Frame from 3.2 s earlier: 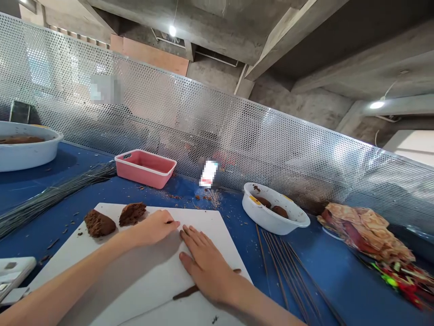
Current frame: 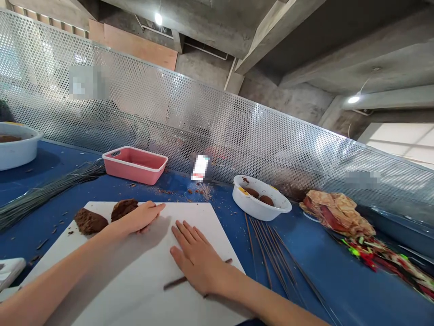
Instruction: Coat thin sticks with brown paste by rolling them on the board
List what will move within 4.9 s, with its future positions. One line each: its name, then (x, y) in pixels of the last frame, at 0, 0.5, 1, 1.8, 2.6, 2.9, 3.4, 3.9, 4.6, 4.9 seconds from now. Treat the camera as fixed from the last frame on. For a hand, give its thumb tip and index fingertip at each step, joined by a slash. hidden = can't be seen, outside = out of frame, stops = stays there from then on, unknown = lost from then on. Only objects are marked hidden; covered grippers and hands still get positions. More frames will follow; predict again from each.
thin stick coated with brown paste: (183, 279) (181, 271) (183, 281) (183, 291) (185, 300) (183, 293) (203, 299) (183, 290) (192, 315) (192, 315)
left hand: (168, 204)/(155, 217) (171, 206)/(156, 218) (170, 208)/(157, 219) (175, 207)/(159, 223) (174, 208)/(160, 226) stops
right hand: (172, 250)/(172, 228) (171, 227)/(171, 215) (173, 238)/(171, 224) (170, 233)/(170, 219) (165, 259)/(166, 234) (164, 245)/(164, 225) (158, 300)/(158, 257) (153, 252)/(153, 229) (200, 256)/(190, 230) (198, 262)/(185, 248)

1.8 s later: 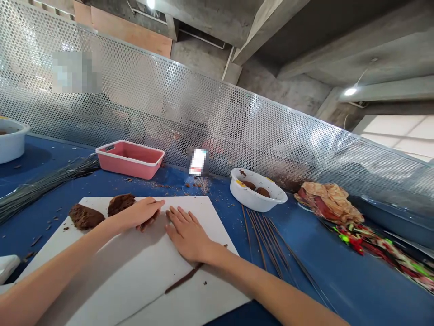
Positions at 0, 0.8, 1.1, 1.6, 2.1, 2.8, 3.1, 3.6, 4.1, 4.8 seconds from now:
thin stick coated with brown paste: (182, 280) (183, 288) (182, 282) (201, 286) (181, 279) (190, 301) (190, 301) (181, 277) (177, 257) (179, 265)
right hand: (168, 225)/(167, 212) (163, 251)/(163, 226) (161, 237)/(161, 218) (157, 289)/(156, 249) (151, 244)/(150, 223) (197, 246)/(187, 222) (196, 252)/(182, 239) (170, 236)/(171, 217) (165, 234)/(166, 214) (192, 243)/(183, 216)

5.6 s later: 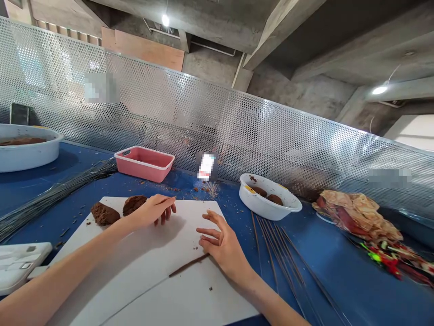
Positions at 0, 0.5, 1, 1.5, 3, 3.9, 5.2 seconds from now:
thin stick coated with brown paste: (185, 266) (185, 266) (185, 266) (185, 266) (183, 258) (186, 257) (186, 254)
left hand: (178, 198)/(174, 213) (180, 201)/(175, 216) (185, 203)/(177, 219) (183, 201)/(176, 219) (181, 202)/(176, 218) (177, 196)/(171, 212) (174, 194)/(166, 211)
right hand: (201, 240)/(206, 212) (201, 240)/(200, 223) (201, 237)/(199, 231) (200, 234)/(200, 234) (181, 230)/(181, 213) (180, 231)/(182, 213) (182, 229)/(185, 213)

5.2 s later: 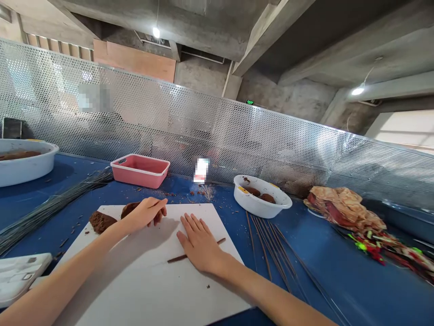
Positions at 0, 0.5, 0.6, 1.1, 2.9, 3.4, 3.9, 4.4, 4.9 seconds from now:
thin stick coated with brown paste: (184, 256) (189, 278) (190, 277) (188, 263) (186, 257) (185, 252) (188, 241) (190, 239) (181, 243)
left hand: (170, 199)/(164, 216) (172, 201)/(165, 217) (172, 201)/(167, 219) (177, 206)/(170, 224) unknown
right hand: (179, 232)/(182, 217) (187, 272)/(186, 244) (193, 287)/(191, 250) (188, 292)/(185, 254) (224, 218)/(214, 221) (223, 242)/(218, 237) (223, 236)/(218, 234) (221, 234)/(218, 232) (223, 229)/(219, 230)

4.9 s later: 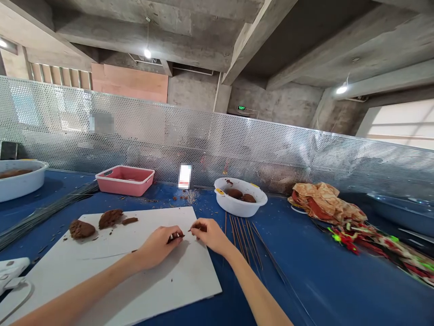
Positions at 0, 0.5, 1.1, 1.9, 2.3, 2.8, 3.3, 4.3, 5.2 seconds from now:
thin stick coated with brown paste: (153, 245) (152, 250) (161, 266) (161, 260) (156, 278) (157, 255) (141, 285) (146, 268) (157, 262)
small piece of brown paste: (196, 227) (198, 223) (202, 219) (204, 217) (199, 223) (202, 220) (194, 230) (197, 229) (193, 230)
left hand: (181, 237)/(183, 241) (178, 230)/(179, 230) (198, 261)/(200, 242) (191, 233)/(199, 226) (193, 251)/(199, 235) (189, 237)/(196, 229) (189, 258)/(195, 241) (182, 239)/(190, 229) (177, 246)/(184, 232)
right hand: (192, 230)/(190, 232) (191, 224)/(191, 227) (197, 218)/(193, 220) (202, 217)/(197, 218) (194, 225)/(190, 226) (198, 219)/(194, 220) (188, 226)/(186, 229) (193, 226)/(192, 229) (190, 231)/(184, 231)

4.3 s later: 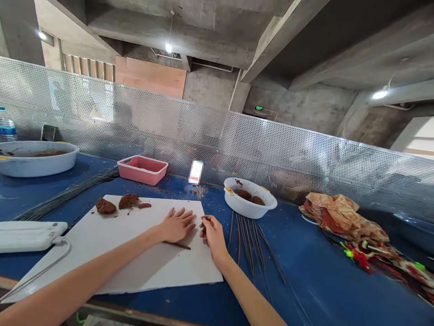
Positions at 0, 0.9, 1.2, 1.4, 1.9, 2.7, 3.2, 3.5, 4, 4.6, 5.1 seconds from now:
thin stick coated with brown paste: (164, 241) (173, 238) (177, 239) (177, 245) (177, 244) (165, 237) stops
small piece of brown paste: (205, 219) (201, 219) (202, 219) (201, 218) (201, 220) (191, 218) (189, 220) (183, 221) (138, 191) (126, 206) (153, 222)
left hand: (191, 226)/(198, 219) (186, 231)/(193, 221) (184, 226)/(190, 217) (181, 234)/(189, 223) (176, 232)/(184, 222) (192, 221)/(194, 221) (187, 222)/(187, 222) (187, 222)/(185, 226) (145, 184)/(144, 185) (129, 203)/(130, 205) (161, 221)/(161, 218)
right hand: (202, 216)/(201, 218) (199, 220)/(193, 219) (199, 220)/(194, 219) (200, 219)/(195, 218) (197, 218)/(194, 219) (190, 220)/(189, 212) (189, 223)/(187, 221) (187, 226)/(186, 220) (131, 242)/(134, 238) (149, 243)/(141, 244) (156, 231)/(153, 220)

